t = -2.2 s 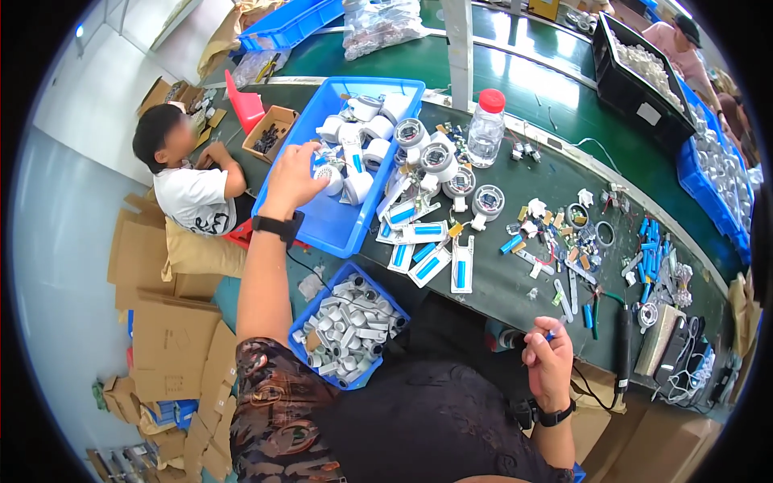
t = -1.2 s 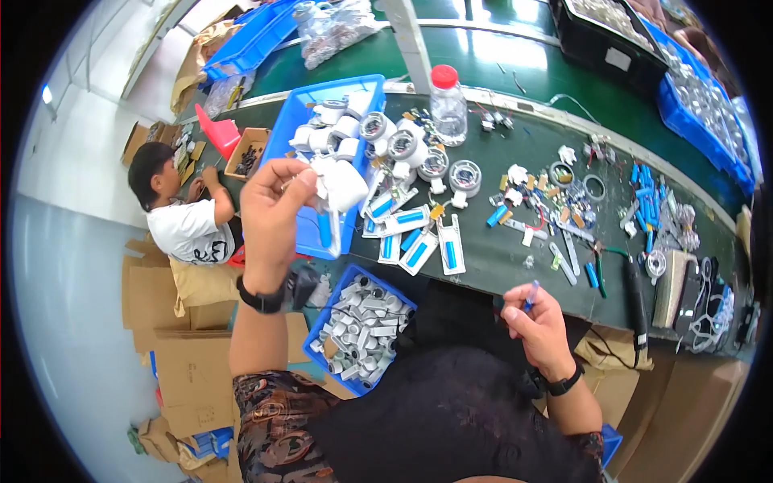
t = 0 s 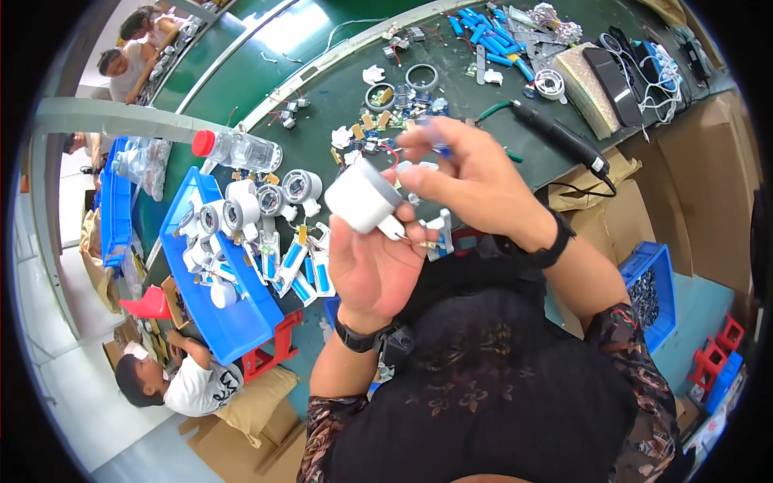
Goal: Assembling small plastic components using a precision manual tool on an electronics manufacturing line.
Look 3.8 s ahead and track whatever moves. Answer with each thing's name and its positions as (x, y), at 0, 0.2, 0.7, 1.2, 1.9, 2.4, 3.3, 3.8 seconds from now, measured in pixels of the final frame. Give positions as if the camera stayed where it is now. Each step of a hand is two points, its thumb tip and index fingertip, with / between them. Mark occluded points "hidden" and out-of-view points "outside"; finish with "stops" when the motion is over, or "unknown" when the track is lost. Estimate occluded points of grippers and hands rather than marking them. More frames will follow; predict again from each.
blue and clear handled screwdriver: (436, 140) (462, 192) (445, 239) (440, 278) (450, 256) (526, 207) (467, 243) (456, 255)
white mini fan with dangling handle: (364, 198) (326, 199) (330, 215) (334, 224) (345, 211) (380, 205) (396, 211) (399, 214)
left hand: (322, 217)/(385, 172) (297, 229)/(343, 167) (305, 242)/(342, 179) (297, 263)/(353, 183) (307, 239)/(339, 182) (407, 215)/(350, 178) (418, 221)/(369, 181) (416, 222)/(369, 182)
right hand: (403, 171)/(401, 149) (431, 228)/(435, 204) (416, 230)/(414, 210) (432, 243)/(418, 234) (423, 252)/(419, 236) (513, 210)/(476, 210) (420, 248)/(426, 231) (416, 251)/(415, 237)

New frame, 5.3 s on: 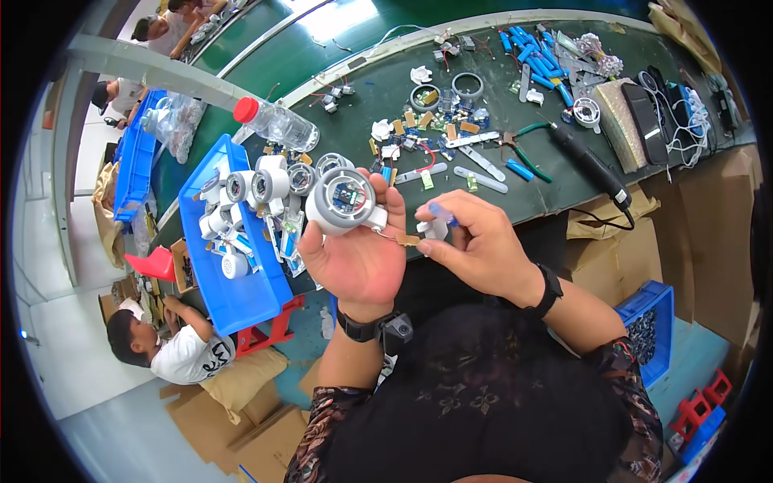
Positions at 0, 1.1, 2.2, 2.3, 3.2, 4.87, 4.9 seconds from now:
blue and clear handled screwdriver: (444, 216) (428, 241) (397, 255) (397, 255) (414, 253) (471, 239) (469, 239)
white mini fan with dangling handle: (342, 202) (339, 214) (310, 232) (310, 233) (259, 235) (328, 205) (328, 205)
left hand: (302, 225)/(335, 169) (302, 242)/(333, 177) (281, 260)/(309, 190) (282, 259)/(309, 190) (242, 263)/(252, 208) (239, 260)/(220, 256) (243, 264)/(223, 260)
right hand: (427, 241)/(425, 216) (410, 249)/(411, 242) (384, 262)/(382, 255) (383, 263)/(382, 256) (398, 272)/(395, 252) (453, 255)/(456, 249) (451, 256)/(454, 250)

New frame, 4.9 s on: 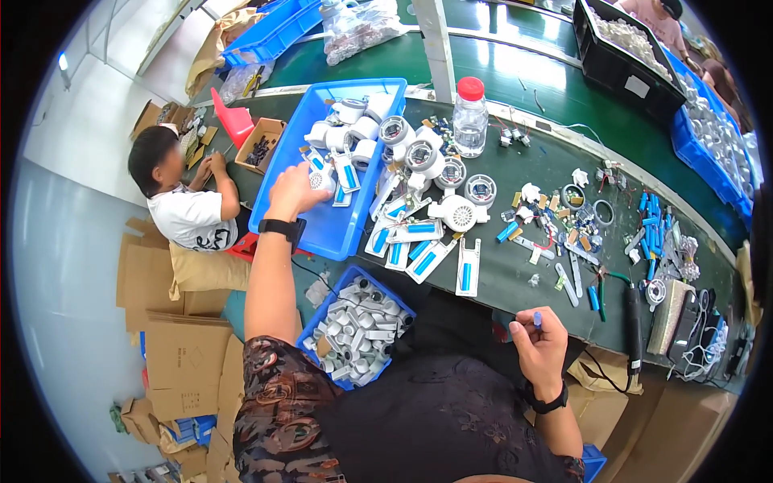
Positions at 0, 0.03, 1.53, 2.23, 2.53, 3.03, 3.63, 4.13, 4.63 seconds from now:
blue and clear handled screwdriver: (536, 321) (535, 320) (556, 300) (541, 303) (543, 299) (536, 307) (553, 334) (601, 361) (572, 359)
white mini fan with dangling handle: (320, 185) (320, 184) (546, 256) (544, 262) (543, 258) (542, 264) (524, 296) (505, 293) (510, 299)
left hand: (325, 184)/(309, 165) (323, 190)/(306, 171) (502, 204)/(550, 235) (512, 221)/(547, 242) (507, 218)/(545, 239) (519, 237)/(544, 246) (485, 318)/(532, 250) (467, 308)/(517, 263) (469, 315)/(523, 277)
right hand: (515, 323)/(521, 321) (513, 323)/(519, 320) (529, 313)/(529, 296) (523, 313)/(528, 307) (521, 314)/(522, 308) (515, 320)/(521, 313) (537, 342)/(551, 318) (573, 355)/(576, 335) (541, 347)/(556, 341)

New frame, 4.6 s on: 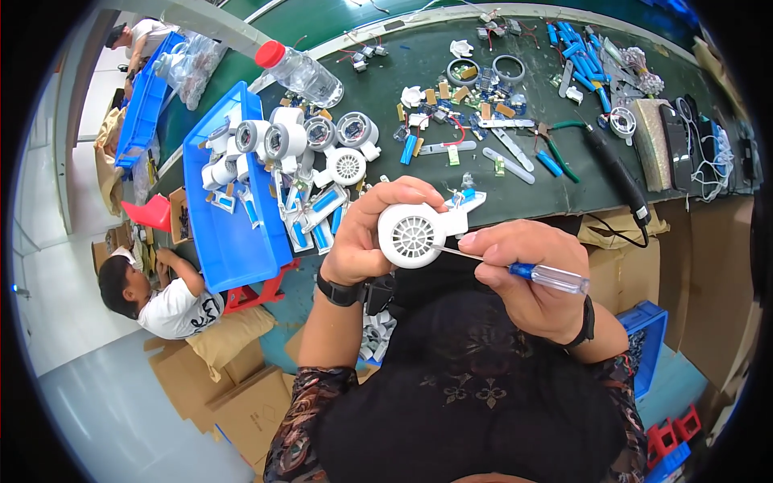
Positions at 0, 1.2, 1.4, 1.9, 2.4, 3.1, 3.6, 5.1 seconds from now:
blue and clear handled screwdriver: (527, 270) (501, 283) (504, 283) (528, 291) (527, 198) (442, 177) (462, 180) (473, 183)
white mini fan with dangling handle: (411, 235) (421, 234) (420, 232) (419, 226) (387, 193) (355, 187) (349, 210) (354, 193)
left hand: (394, 267)/(419, 199) (404, 261)/(436, 203) (404, 260)/(432, 201) (402, 260)/(427, 194) (370, 224)/(388, 144) (313, 197)/(364, 134) (315, 242)/(347, 142) (361, 241)/(344, 146)
right hand: (476, 273)/(488, 260) (476, 265)/(471, 257) (478, 262)/(472, 257) (489, 262)/(494, 263) (504, 208)/(484, 190) (427, 204)/(422, 177) (432, 207)/(438, 180) (438, 198)/(447, 178)

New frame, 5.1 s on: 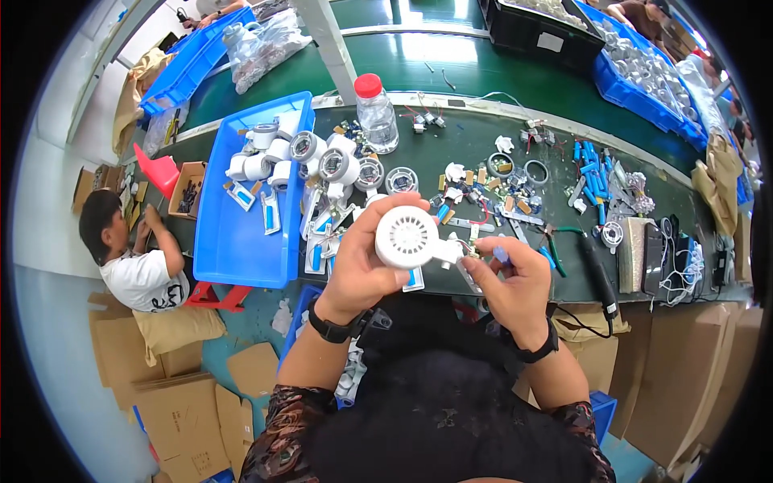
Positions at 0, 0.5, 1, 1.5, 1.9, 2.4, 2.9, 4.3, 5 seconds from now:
blue and clear handled screwdriver: (499, 257) (472, 247) (471, 249) (470, 252) (467, 253) (436, 279) (473, 295) (500, 301) (476, 293)
white mini fan with dangling handle: (407, 237) (436, 203) (435, 204) (439, 201) (435, 202) (412, 228) (270, 221) hidden (221, 228)
white mini fan with dangling handle: (239, 167) (239, 167) (239, 167) (239, 167) (239, 167) (239, 167) (239, 167) (246, 164) (157, 171)
left hand: (412, 277)/(416, 196) (456, 218)/(420, 165) (455, 220)/(421, 167) (458, 218)/(425, 166) (452, 216)/(420, 168) (421, 252)/(393, 200) (285, 241)/(252, 204) (254, 181)/(225, 156) (160, 183)/(154, 160)
right hand: (467, 262)/(480, 248) (446, 261)/(445, 251) (445, 265)/(445, 257) (446, 264)/(444, 256) (442, 264)/(441, 257) (414, 311)/(412, 279) (454, 325)/(452, 296) (480, 324)/(485, 302) (462, 319)/(464, 296)

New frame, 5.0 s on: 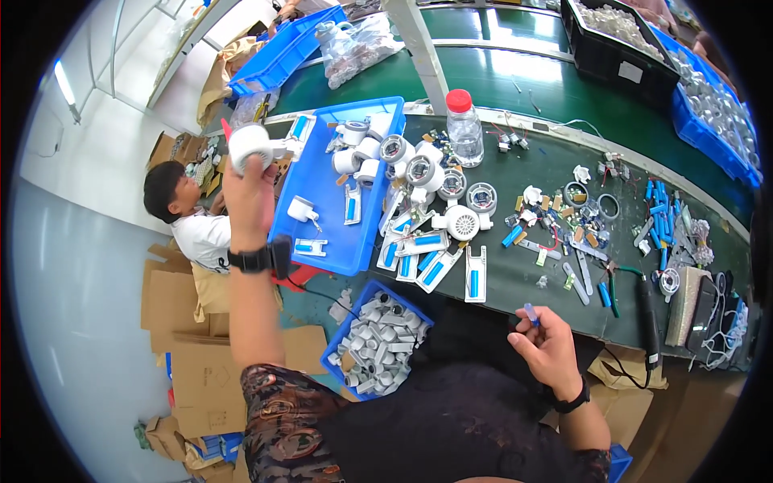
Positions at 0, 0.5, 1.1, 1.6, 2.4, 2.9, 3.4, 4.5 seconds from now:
blue and clear handled screwdriver: (531, 316) (566, 296) (542, 299) (530, 321) (563, 298) (610, 287) (608, 322) (569, 330)
white mini fan with dangling handle: (251, 147) (460, 202) (508, 228) (502, 255) (518, 246) (523, 245) (525, 256) (526, 264)
left hand: (252, 158)/(248, 137) (407, 200)/(487, 173) (478, 220)/(527, 203) (470, 259)/(531, 216) (509, 250)/(526, 206) (501, 214)/(532, 214) (498, 220)/(533, 229) (501, 230)/(536, 229)
right hand: (513, 339)/(519, 317) (529, 307)/(548, 287) (526, 295)/(542, 281) (518, 302)/(535, 295) (538, 300)/(553, 287) (590, 284)/(577, 278) (587, 298)/(575, 287) (552, 293)/(562, 288)

